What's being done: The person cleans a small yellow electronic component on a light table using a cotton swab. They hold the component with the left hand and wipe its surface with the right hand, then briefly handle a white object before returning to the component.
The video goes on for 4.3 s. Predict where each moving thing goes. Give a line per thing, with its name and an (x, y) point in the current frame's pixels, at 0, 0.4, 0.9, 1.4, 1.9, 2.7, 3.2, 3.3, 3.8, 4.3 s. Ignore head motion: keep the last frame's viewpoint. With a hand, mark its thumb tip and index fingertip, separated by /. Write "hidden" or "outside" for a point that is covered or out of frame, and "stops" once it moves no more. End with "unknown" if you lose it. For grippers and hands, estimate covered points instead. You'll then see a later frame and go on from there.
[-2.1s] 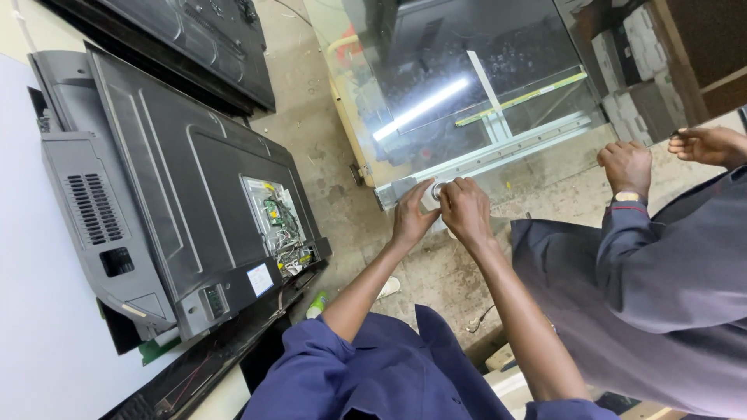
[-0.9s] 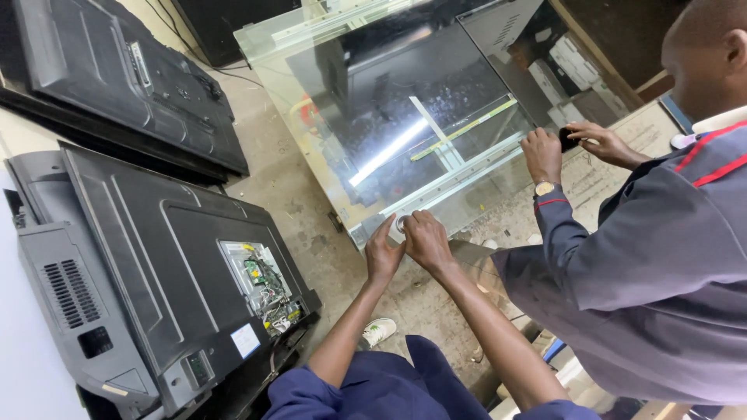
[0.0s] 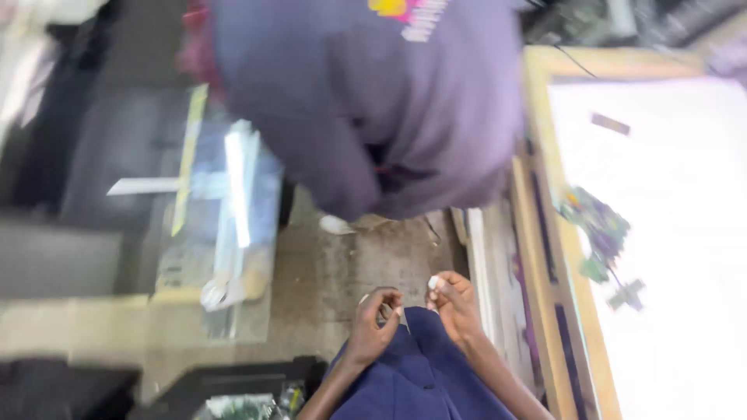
small yellow flexible film component: hidden (641, 367) (659, 385) (669, 380) (678, 371) stops
small white cotton wad: (433, 282) (621, 394) (650, 407) (653, 390) (656, 377) stops
left hand: (395, 309)/(399, 299) (567, 363)/(570, 366) (637, 372)/(643, 380) (654, 374)/(657, 378) (667, 368)/(657, 364) (668, 367)/(654, 362) (669, 367)/(658, 363) (669, 365)/(659, 362) stops
right hand: (436, 285)/(434, 288) (625, 392)/(622, 395) (653, 405)/(649, 410) (654, 390)/(653, 394) (659, 378)/(657, 381) (656, 376)/(651, 380) stops

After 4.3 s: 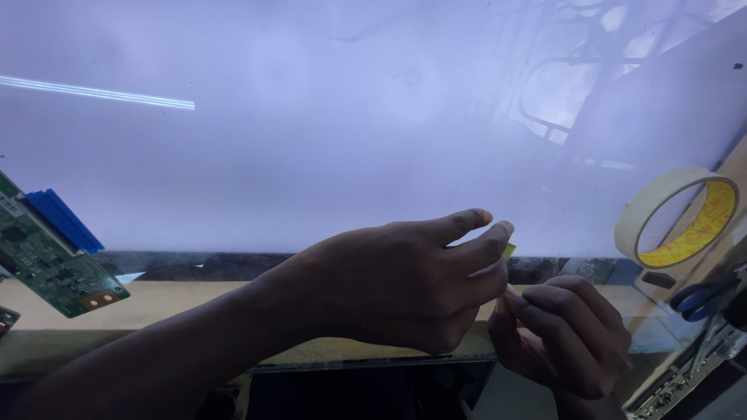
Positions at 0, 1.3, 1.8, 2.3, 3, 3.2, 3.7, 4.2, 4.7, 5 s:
small yellow flexible film component: (508, 252) (510, 251) (512, 251) (511, 254) (524, 257) (524, 260) (527, 258) (525, 262) (527, 263) (527, 268)
small white cotton wad: (507, 291) (510, 278) (510, 277) (507, 271) (507, 276) (508, 291) (508, 291) (509, 294) (522, 279) (513, 277)
left hand: (482, 277)/(456, 274) (488, 272)/(468, 263) (485, 273)/(472, 260) (490, 269)/(466, 262) (503, 273)/(495, 257) (503, 273)/(504, 256) (502, 274)/(504, 256) (502, 276)/(501, 260) (506, 274)/(511, 256) (507, 274)/(511, 259)
right hand: (504, 295)/(508, 298) (514, 272)/(515, 288) (513, 275)/(514, 287) (514, 272)/(513, 284) (515, 276)/(516, 291) (517, 285)/(522, 302) (515, 286)/(517, 305) (514, 288)/(519, 306) (527, 275)/(524, 290) (527, 275)/(529, 287)

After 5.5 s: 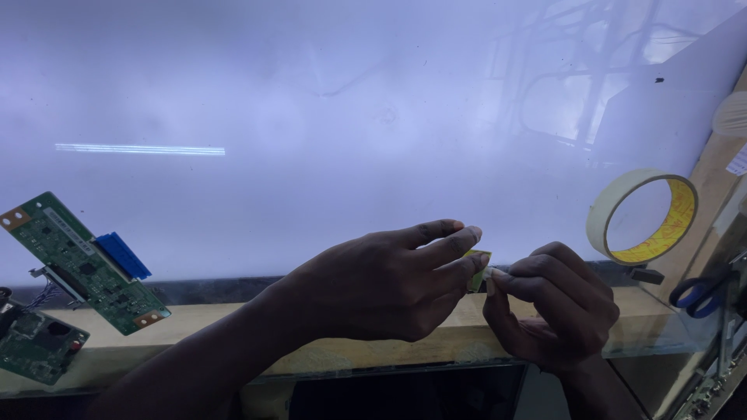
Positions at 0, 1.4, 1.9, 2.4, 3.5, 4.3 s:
small white cotton wad: (488, 274) (505, 258) (505, 254) (505, 263) (490, 267) (492, 254)
right hand: (492, 268)/(499, 285) (499, 252)/(508, 273) (498, 249)/(508, 271) (503, 258)/(509, 278) (499, 268)/(502, 282) (495, 254)/(507, 278)

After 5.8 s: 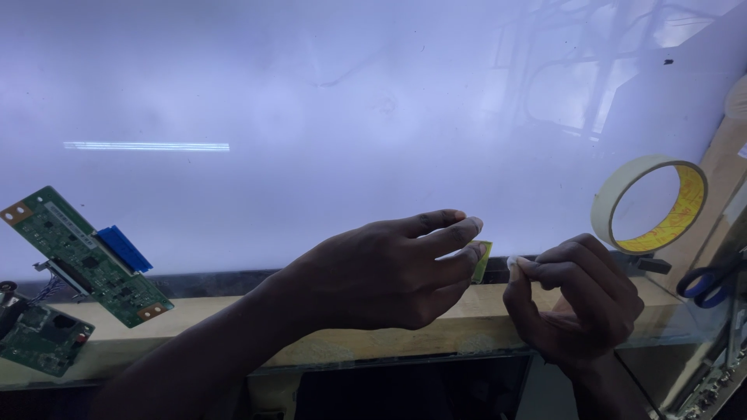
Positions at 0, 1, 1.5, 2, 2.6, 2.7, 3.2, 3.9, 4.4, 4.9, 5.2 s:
small yellow flexible film component: (480, 261) (476, 253) (478, 253) (479, 252) (479, 255) (480, 255) (486, 263) (495, 271) (482, 273) (478, 268) (474, 257)
small white cotton wad: (512, 261) (485, 281) (484, 279) (484, 278) (493, 279) (493, 281) (499, 281) (514, 281) (510, 282) (508, 282) (491, 274)
left hand: (466, 268)/(474, 257) (459, 268)/(445, 266) (462, 265)/(443, 270) (459, 263)/(446, 266) (461, 269)/(455, 263) (461, 266)/(450, 266) (471, 266)/(479, 257) (485, 288)/(490, 268) (480, 283)/(463, 281) (458, 281)/(467, 262) (451, 273)/(457, 263)
right hand: (515, 255)/(527, 277) (486, 277)/(492, 293) (487, 277)/(490, 294) (487, 279)/(487, 293) (496, 276)/(496, 292) (495, 279)/(499, 293) (499, 270)/(502, 291) (512, 277)/(524, 294) (509, 281)/(524, 294) (505, 276)/(519, 289) (490, 269)/(501, 288)

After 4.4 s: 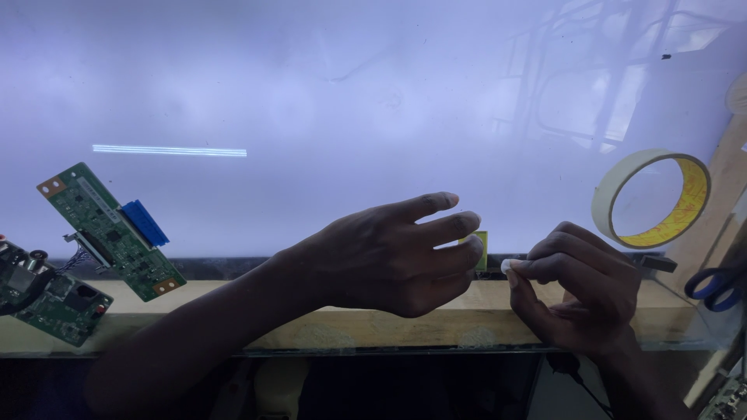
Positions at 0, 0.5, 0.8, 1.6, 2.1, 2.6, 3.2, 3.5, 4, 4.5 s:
small yellow flexible film component: (477, 251) (475, 249) (472, 239) (471, 233) (473, 235) (474, 232) (474, 233) (476, 234) (474, 237) (476, 242)
small white cotton wad: (508, 266) (505, 265) (489, 258) (481, 262) (481, 263) (477, 265) (478, 260) (477, 263) (480, 265) (491, 263)
left hand: (474, 259)/(460, 260) (455, 259)/(465, 244) (449, 253)/(456, 246) (449, 250)/(436, 255) (450, 249)/(437, 252) (449, 249)/(430, 253) (451, 253)/(444, 248) (452, 253)/(440, 253) (451, 252)/(444, 252) (455, 249)/(458, 243)
right hand: (507, 265)/(521, 277) (502, 259)/(516, 272) (489, 253)/(498, 272) (482, 254)/(489, 274) (480, 257)/(488, 282) (474, 264)/(486, 285) (476, 257)/(484, 281) (476, 260)/(485, 284) (483, 261)/(491, 283) (487, 257)/(494, 283)

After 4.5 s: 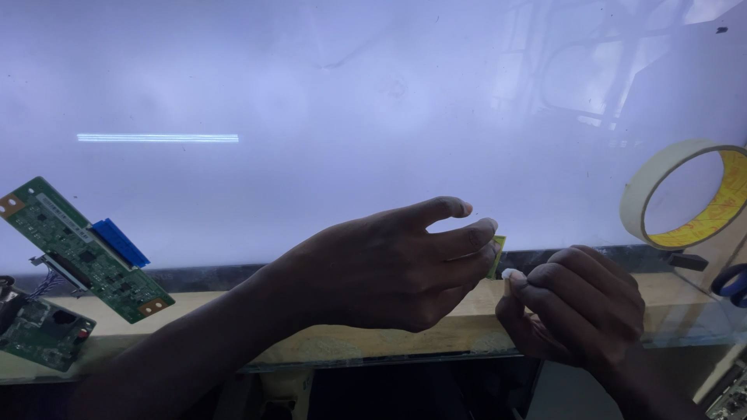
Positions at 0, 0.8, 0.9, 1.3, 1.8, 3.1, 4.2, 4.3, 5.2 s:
small white cotton wad: (510, 274) (508, 276) (496, 280) (497, 279) (496, 275) (508, 270) (523, 262) (526, 265) (505, 259)
right hand: (506, 268)/(514, 297) (506, 270)/(516, 301) (502, 272)/(513, 302) (497, 273)/(520, 308) (499, 271)/(512, 301) (509, 261)/(517, 285) (527, 256)/(537, 276) (526, 259)/(539, 280) (513, 255)/(520, 277)

